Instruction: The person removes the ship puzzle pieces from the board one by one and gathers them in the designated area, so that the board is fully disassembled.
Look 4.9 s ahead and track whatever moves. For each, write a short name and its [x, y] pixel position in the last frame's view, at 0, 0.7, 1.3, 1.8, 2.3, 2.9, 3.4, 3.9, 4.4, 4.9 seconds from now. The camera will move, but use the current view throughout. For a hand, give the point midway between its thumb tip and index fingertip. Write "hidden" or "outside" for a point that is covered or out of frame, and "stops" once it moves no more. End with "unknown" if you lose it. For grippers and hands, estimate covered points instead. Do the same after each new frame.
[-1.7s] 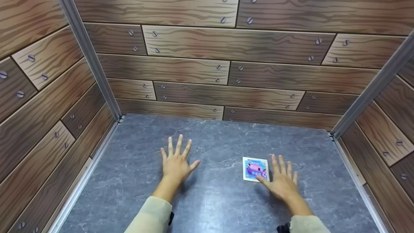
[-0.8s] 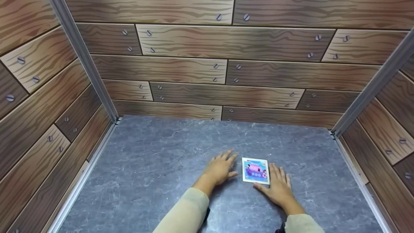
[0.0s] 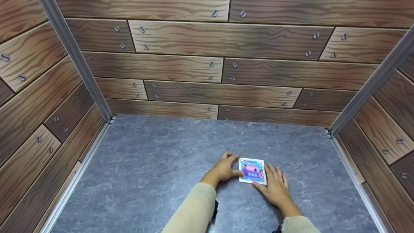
light blue corner puzzle piece with red and black marks: [245, 163] [244, 164] [245, 164] [244, 164] [244, 164] [244, 165] [242, 164] [240, 163] [235, 162] [221, 161]
left hand: [247, 166] [246, 167] [247, 167] [247, 165] [247, 164] [248, 163] [246, 164] [243, 164] [239, 164] [225, 163]

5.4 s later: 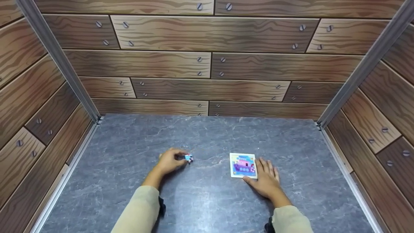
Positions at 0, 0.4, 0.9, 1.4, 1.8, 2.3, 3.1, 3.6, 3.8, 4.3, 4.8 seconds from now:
left hand: [194, 160] [188, 159] [187, 158] [187, 159] [187, 159] [187, 158] [211, 152] [241, 164] stops

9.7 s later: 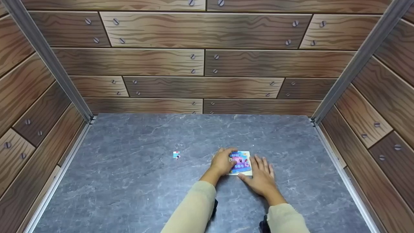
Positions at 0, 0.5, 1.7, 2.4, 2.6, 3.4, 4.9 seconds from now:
blue and pink edge puzzle piece: [235, 156] [235, 157] [234, 156] [212, 155] [200, 153] [190, 154] [190, 154]
left hand: [242, 157] [241, 157] [239, 158] [217, 157] [206, 155] [196, 156] [245, 155]

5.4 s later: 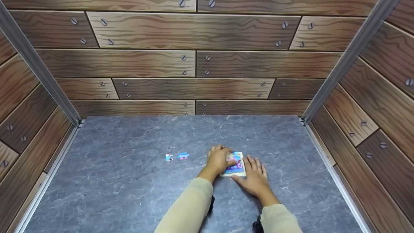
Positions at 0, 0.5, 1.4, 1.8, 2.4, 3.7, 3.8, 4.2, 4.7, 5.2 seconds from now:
sky blue corner puzzle piece: [236, 156] [236, 156] [238, 156] [237, 156] [234, 151] [197, 155] stops
left hand: [240, 158] [241, 158] [242, 158] [241, 157] [237, 153] [202, 155] [202, 155] [202, 156] [225, 162] [230, 167]

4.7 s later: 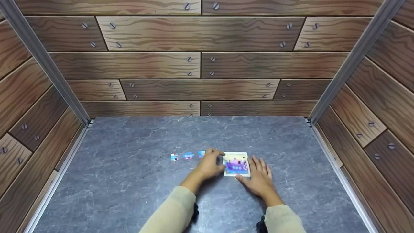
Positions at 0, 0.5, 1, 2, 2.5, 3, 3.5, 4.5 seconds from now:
left hand: [230, 162] [235, 167] [235, 164] [237, 164] [239, 163] [237, 164] [234, 164] [229, 165]

